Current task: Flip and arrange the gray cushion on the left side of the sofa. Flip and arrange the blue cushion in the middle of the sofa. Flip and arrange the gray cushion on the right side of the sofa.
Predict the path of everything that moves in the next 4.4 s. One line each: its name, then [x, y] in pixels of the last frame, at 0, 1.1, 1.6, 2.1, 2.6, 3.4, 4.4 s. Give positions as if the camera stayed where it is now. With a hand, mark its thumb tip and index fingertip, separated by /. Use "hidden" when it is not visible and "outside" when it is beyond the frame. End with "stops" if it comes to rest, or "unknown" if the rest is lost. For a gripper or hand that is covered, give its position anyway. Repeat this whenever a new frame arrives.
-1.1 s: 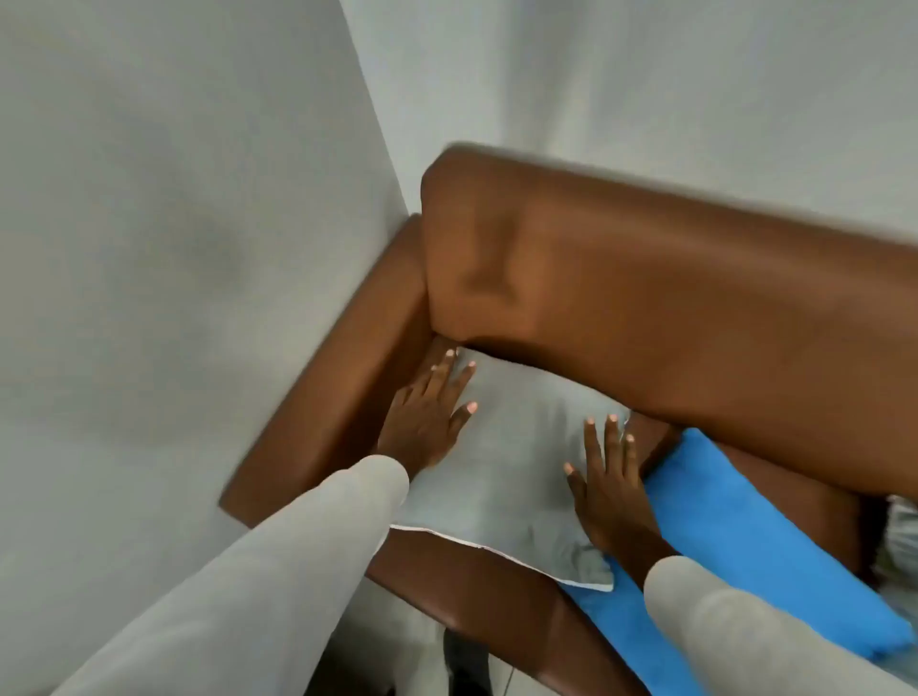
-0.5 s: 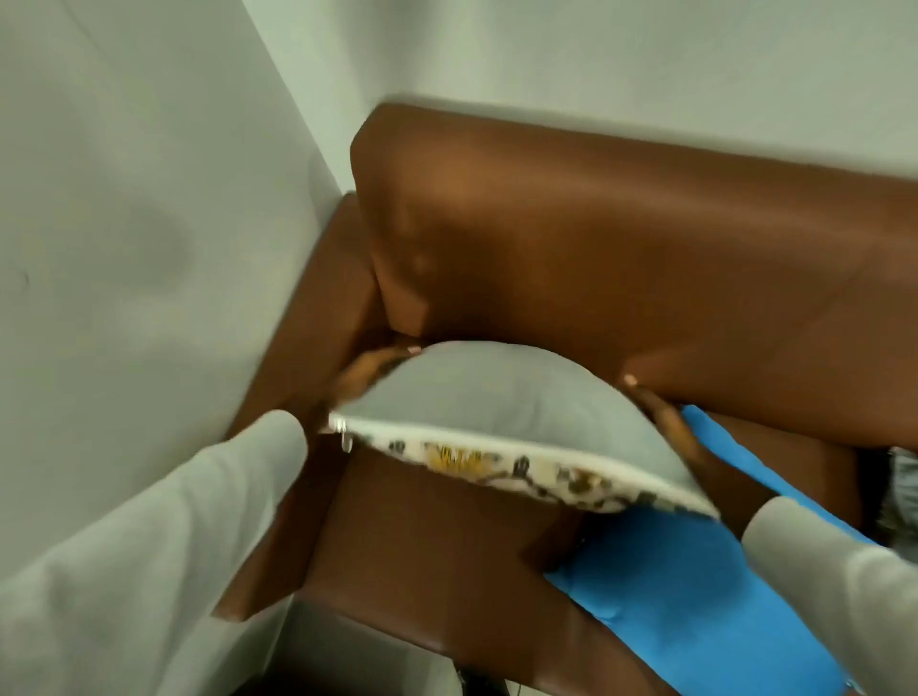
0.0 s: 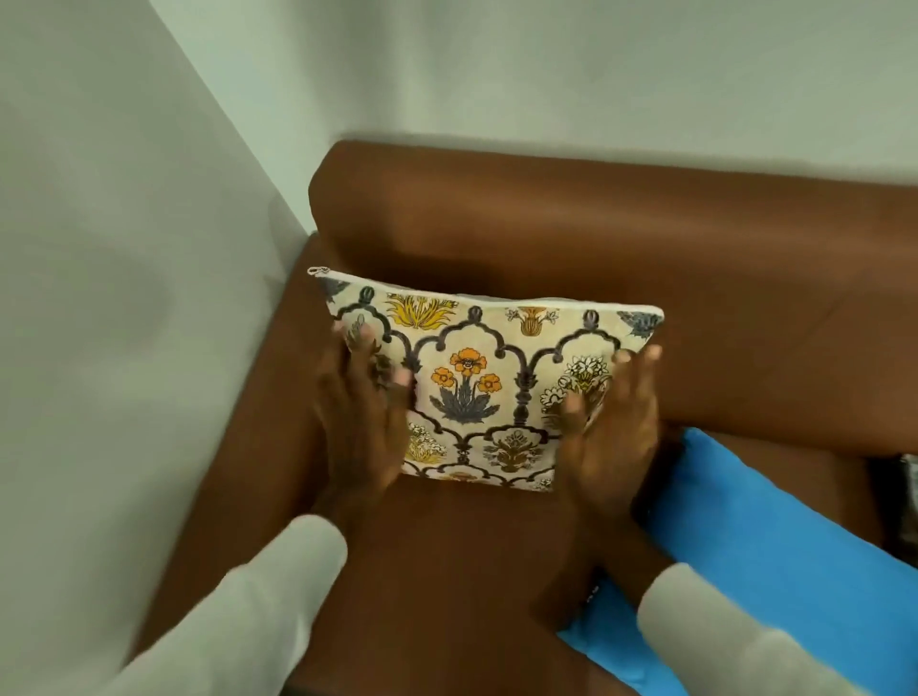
cream floral cushion with gray back: [485, 385] [413, 370] stops
blue cushion with fan pattern: [760, 574] [778, 624] [806, 635] [820, 467] [802, 447] [811, 450] [811, 450]
cream floral cushion with gray back: [911, 495] [911, 495] [911, 495] [911, 495] [911, 495] outside outside
left hand: [402, 370]/[366, 332] [703, 545]/[647, 483] [719, 507]/[675, 511] [700, 412]/[650, 408] [791, 389]/[755, 329] outside outside
right hand: [568, 396]/[616, 351] [807, 625]/[815, 580] [906, 542]/[864, 553] outside outside outside outside

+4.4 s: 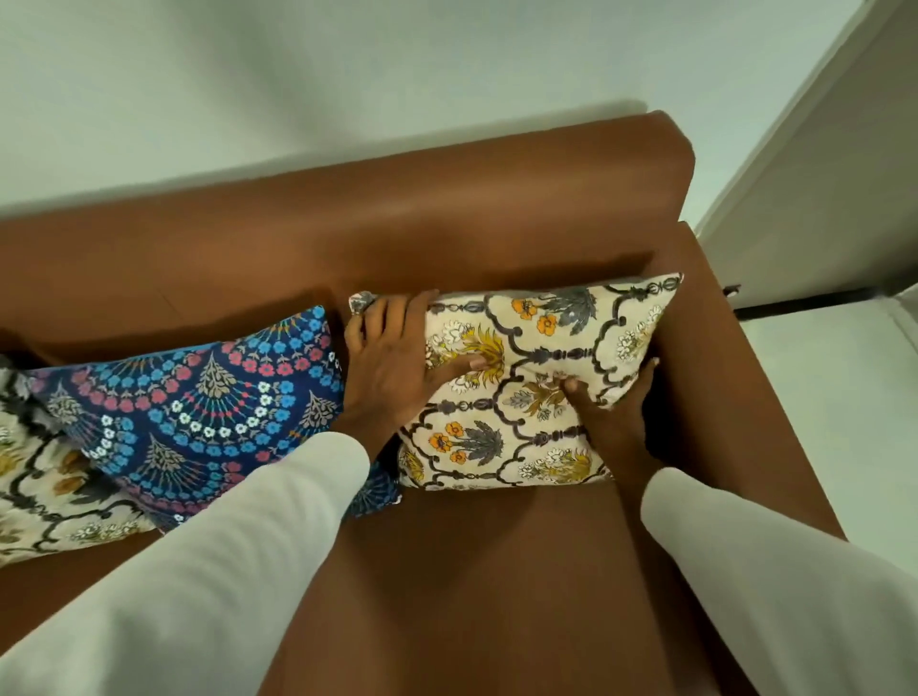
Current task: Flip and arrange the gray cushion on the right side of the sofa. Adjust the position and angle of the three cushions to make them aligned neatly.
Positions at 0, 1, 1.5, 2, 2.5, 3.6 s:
cream floral cushion with gray back: [50, 481] [50, 481] [50, 481] [50, 481] [50, 481] [74, 425]
blue cushion with fan pattern: [208, 423] [208, 423] [248, 426] [173, 435] [169, 447] [17, 459]
cream floral cushion with gray back: [516, 385] [559, 380] [611, 384] [611, 384] [611, 384] hidden
left hand: [480, 353]/[426, 296] [470, 401]/[436, 338] [157, 373]/[141, 361] [50, 425]/[85, 420] [123, 457]/[108, 396] outside
right hand: [558, 378]/[643, 358] [668, 380]/[704, 344] [333, 466]/[365, 427] [312, 392]/[373, 398] [269, 445]/[326, 408] outside

